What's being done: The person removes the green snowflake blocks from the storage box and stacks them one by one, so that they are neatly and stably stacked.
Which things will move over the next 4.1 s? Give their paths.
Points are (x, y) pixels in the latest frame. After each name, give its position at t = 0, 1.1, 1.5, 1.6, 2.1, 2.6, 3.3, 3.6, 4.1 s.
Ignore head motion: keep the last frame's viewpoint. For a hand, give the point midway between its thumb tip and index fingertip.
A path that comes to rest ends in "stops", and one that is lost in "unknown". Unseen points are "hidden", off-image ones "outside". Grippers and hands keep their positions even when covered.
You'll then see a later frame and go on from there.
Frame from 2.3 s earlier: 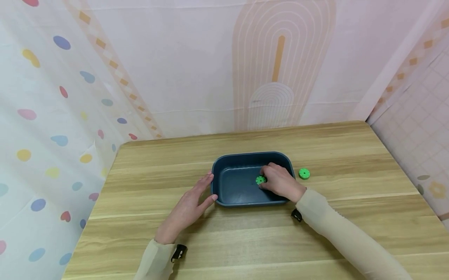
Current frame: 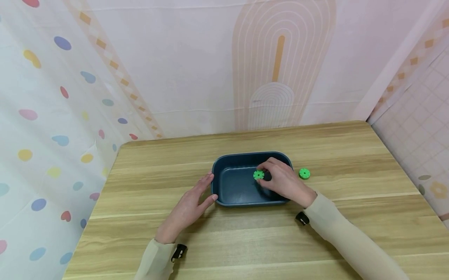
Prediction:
green snowflake block: (259, 176) (270, 171) (276, 170) (279, 170) (285, 167) (292, 165) (301, 165) (304, 165) (306, 166)
right hand: (247, 175) (258, 172) (264, 170) (266, 170) (273, 168) (280, 167) (289, 166) (291, 166) (294, 168)

